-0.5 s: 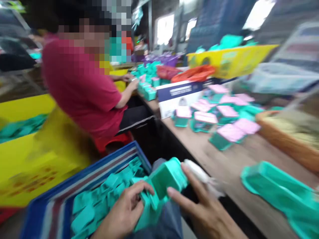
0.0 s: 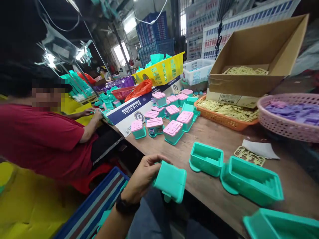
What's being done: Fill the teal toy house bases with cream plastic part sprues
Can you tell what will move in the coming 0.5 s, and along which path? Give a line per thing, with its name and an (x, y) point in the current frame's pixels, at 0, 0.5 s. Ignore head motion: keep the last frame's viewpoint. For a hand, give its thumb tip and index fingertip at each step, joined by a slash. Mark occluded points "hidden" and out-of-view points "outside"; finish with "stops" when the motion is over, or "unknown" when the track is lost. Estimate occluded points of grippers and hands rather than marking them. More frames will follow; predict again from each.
teal toy house base: (186, 205) outside
teal toy house base: (170, 181) (188, 180)
left hand: (170, 165)/(170, 164) (186, 169)/(184, 162)

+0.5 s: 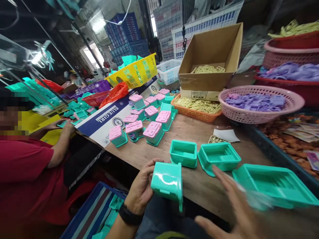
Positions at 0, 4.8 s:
teal toy house base: (167, 181) (153, 145)

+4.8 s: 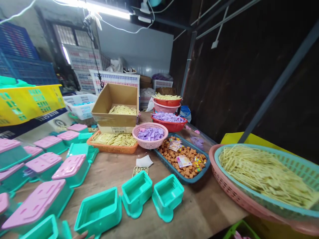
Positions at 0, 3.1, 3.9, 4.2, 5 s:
teal basket of cream sprues: (267, 178) (248, 188) (259, 189) (261, 193) (261, 193)
large pink basket: (244, 196) (203, 133) stops
cream sprue of toy dishes: hidden hidden hidden (233, 162) (189, 207)

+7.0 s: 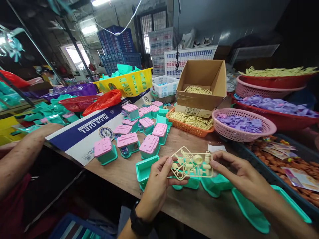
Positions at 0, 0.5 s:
cream sprue of toy dishes: (183, 163) (190, 167)
left hand: (177, 157)/(178, 161) (181, 158)/(186, 164)
right hand: (208, 161)/(210, 167) (201, 162)/(203, 167)

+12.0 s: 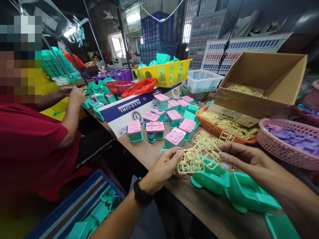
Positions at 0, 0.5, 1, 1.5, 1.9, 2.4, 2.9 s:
cream sprue of toy dishes: (190, 161) (183, 155) (176, 149) (173, 153) (172, 154) (172, 156) (175, 154)
cream plastic sprue frame: (213, 157) (189, 156) (178, 150) (175, 155) (174, 156) (174, 157) (176, 156)
left hand: (191, 150)/(193, 155) (180, 143)/(186, 149) (173, 149)/(177, 147) (172, 157)/(175, 146) (171, 158)/(168, 150) (172, 159)/(173, 155) (170, 154)/(170, 156)
right hand: (216, 156)/(213, 152) (194, 149)/(190, 148) (181, 147)/(182, 150) (182, 154)/(179, 155) (182, 148)/(178, 151) (180, 153)/(180, 156) (200, 140)/(198, 143)

